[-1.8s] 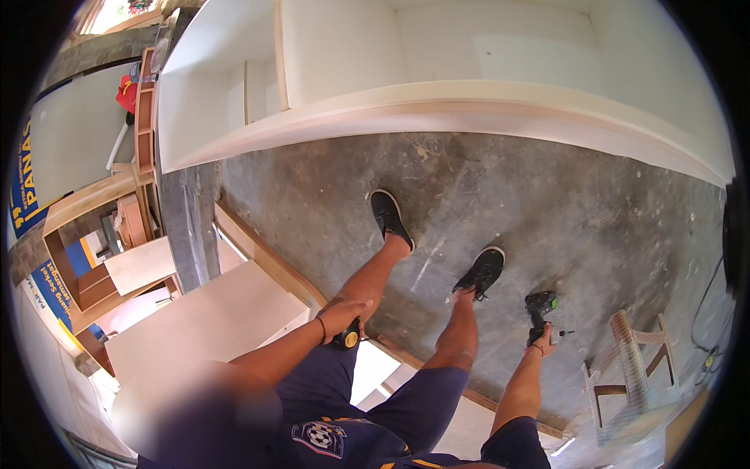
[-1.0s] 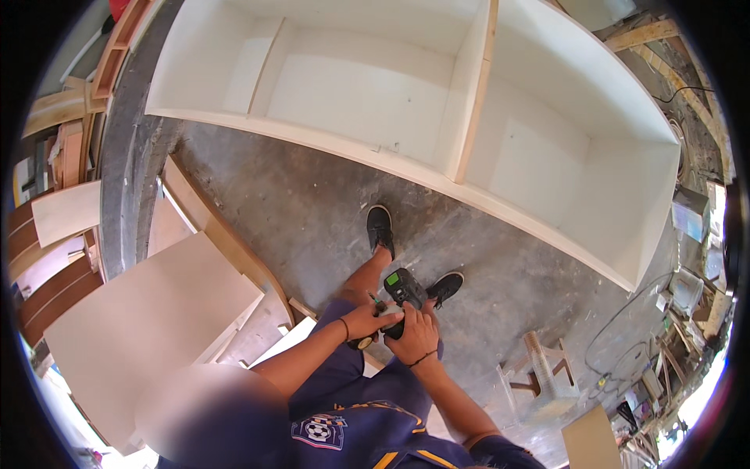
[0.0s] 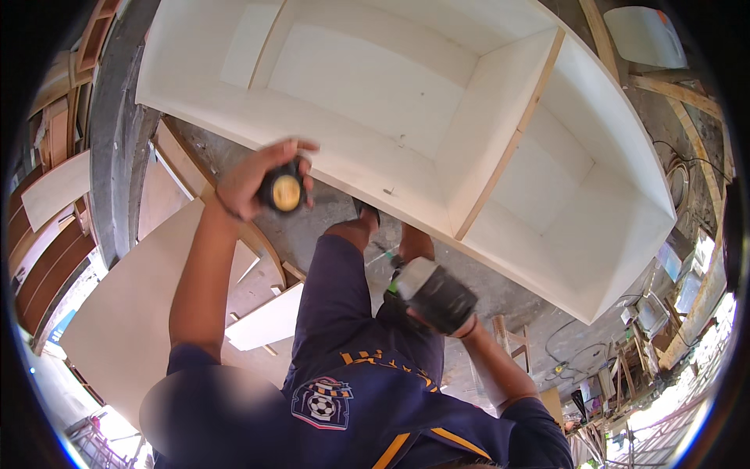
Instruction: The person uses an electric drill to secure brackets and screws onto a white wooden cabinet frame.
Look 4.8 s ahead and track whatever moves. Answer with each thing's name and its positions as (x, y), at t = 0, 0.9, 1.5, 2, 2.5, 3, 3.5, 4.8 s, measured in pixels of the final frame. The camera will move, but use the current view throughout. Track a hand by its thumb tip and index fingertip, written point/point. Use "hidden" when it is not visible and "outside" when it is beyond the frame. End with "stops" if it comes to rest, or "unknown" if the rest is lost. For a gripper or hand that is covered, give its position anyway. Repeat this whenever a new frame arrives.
black and green cordless drill: (431, 295) (387, 339) (440, 299) (454, 172) (456, 178) (457, 181) stops
black and yellow tape measure: (285, 191) (350, 107) (355, 116) stops
left hand: (293, 143)/(317, 149) (352, 116)/(355, 111) (364, 132)/(359, 123) (388, 162)/(405, 159) (400, 182)/(413, 188) (403, 187)/(413, 192) (401, 186)/(412, 190) (395, 200)/(410, 194)
right hand: (410, 313)/(409, 288) (400, 314)/(405, 300) (421, 307)/(428, 277) (423, 163)/(436, 171) (431, 173)/(442, 177) (434, 179)/(444, 181) (444, 183)/(443, 185) (445, 185)/(445, 186)

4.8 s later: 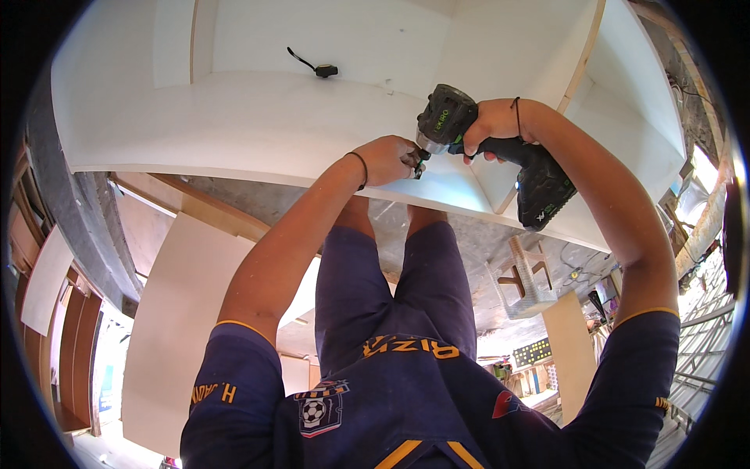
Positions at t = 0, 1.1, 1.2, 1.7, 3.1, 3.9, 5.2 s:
black and green cordless drill: (489, 145) (488, 143) (488, 143) (487, 141) (434, 85) stops
left hand: (407, 172)/(420, 158) (410, 184)/(416, 170) (410, 185)/(415, 170) (412, 182)/(413, 172) (162, 166)/(167, 166) (151, 182)/(155, 185) (155, 178)/(159, 180)
right hand: (470, 153)/(466, 151) (468, 151)/(466, 149) (468, 150)/(465, 149) (469, 151)/(466, 149) (408, 77)/(412, 81) (413, 80)/(416, 84) (418, 79)/(420, 82)

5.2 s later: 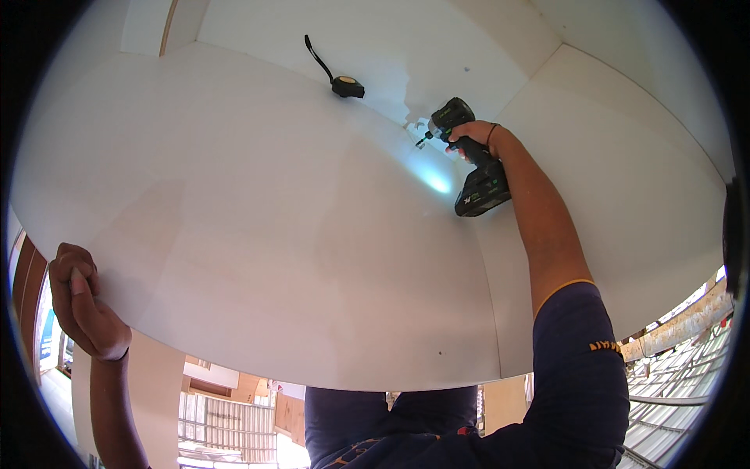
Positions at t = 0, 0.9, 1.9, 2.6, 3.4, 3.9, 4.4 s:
left hand: (80, 277)/(86, 277) (81, 276)/(87, 276) (83, 273)/(91, 272) (85, 278)/(91, 272) (96, 287)/(102, 277) (111, 290)/(117, 286) (115, 283)/(122, 278)
right hand: (449, 140)/(449, 142) (450, 141)/(449, 143) (452, 141)/(452, 142) (452, 139)/(452, 142) (456, 138)/(455, 141) (460, 137)/(461, 139) (463, 136)/(464, 138)

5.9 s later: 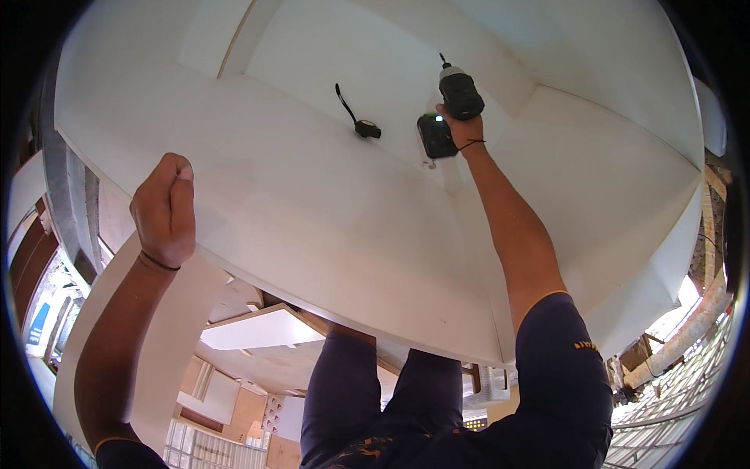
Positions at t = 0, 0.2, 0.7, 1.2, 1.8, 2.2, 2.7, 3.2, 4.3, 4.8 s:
black and green cordless drill: (452, 108) (437, 103) (433, 125) (422, 127) stops
large white divider panel: (580, 205) (580, 205) (580, 205) (580, 205) (554, 208) (576, 243) (578, 243) (570, 240) (582, 254) (582, 254)
small metal angle bracket: hidden hidden hidden hidden hidden hidden hidden hidden (461, 292) (473, 282)
left hand: (177, 173)/(186, 180) (176, 173)/(185, 181) (181, 166)/(187, 175) (184, 156)/(190, 160) (365, 238)/(358, 237) (358, 228)/(348, 228) (357, 224)/(347, 225) (358, 228)/(349, 229) (459, 272)/(470, 267) (442, 269)/(445, 263)
right hand: (436, 107)/(447, 103) (418, 107)/(433, 101) (420, 154)/(439, 140) (459, 178)/(499, 135) (570, 261)/(585, 230) (589, 296)/(605, 262) (583, 280)/(597, 263) (584, 277)/(602, 272) (468, 297)/(472, 284) (479, 293)/(472, 286)

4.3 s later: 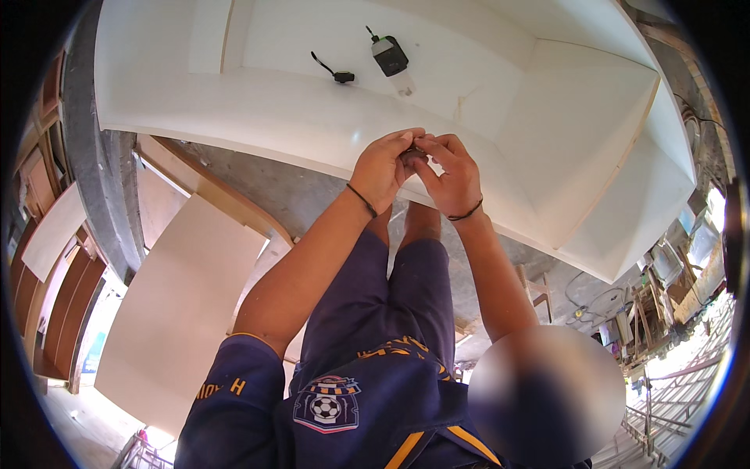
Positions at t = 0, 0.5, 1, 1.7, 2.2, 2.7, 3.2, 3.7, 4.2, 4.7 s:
small metal angle bracket: (414, 152) (426, 145) (407, 165) (412, 175) (408, 176) (412, 179) (413, 181) hidden hidden hidden
left hand: (404, 133)/(422, 133) (385, 131)/(396, 132) (398, 137)/(399, 135) (416, 157)/(418, 162) (415, 154)/(419, 164) (416, 156)/(419, 166) (420, 163)/(424, 167) (420, 165)/(420, 174) (411, 187)/(414, 189) (416, 222)/(424, 202)
right hand: (421, 156)/(419, 141) (433, 153)/(429, 150) (418, 171)/(414, 167) (427, 183)/(415, 179) (426, 189)/(415, 181) (416, 195)/(417, 184) (421, 175)/(429, 164) (414, 170)/(421, 164) (439, 119)/(439, 120) (368, 23)/(371, 25)

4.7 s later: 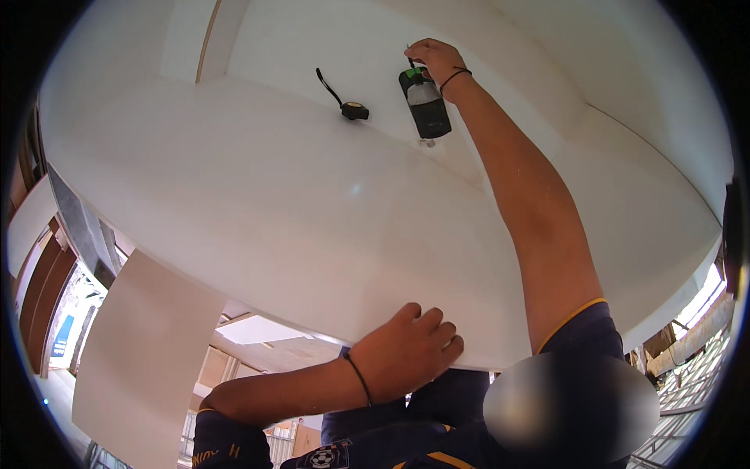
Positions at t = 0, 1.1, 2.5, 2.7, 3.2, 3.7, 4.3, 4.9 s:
black and green cordless drill: (425, 104) (423, 100) (557, 252) stops
small metal angle bracket: hidden hidden (446, 329) (445, 330) (448, 335) (457, 337) (463, 339) (465, 343)
left hand: (435, 366)/(447, 342) (420, 355)/(447, 334) (429, 356)/(455, 311) (432, 358)/(453, 312) (453, 326)/(442, 320) (464, 330)/(446, 323) (471, 330)/(453, 324) (475, 335)/(460, 330)
right hand: (405, 51)/(407, 54) (413, 117)/(432, 85) (471, 337)/(459, 328) (471, 346)/(457, 336) (468, 349)/(457, 338) (474, 353)/(466, 343) (484, 355)/(474, 348) (489, 358)/(476, 349)

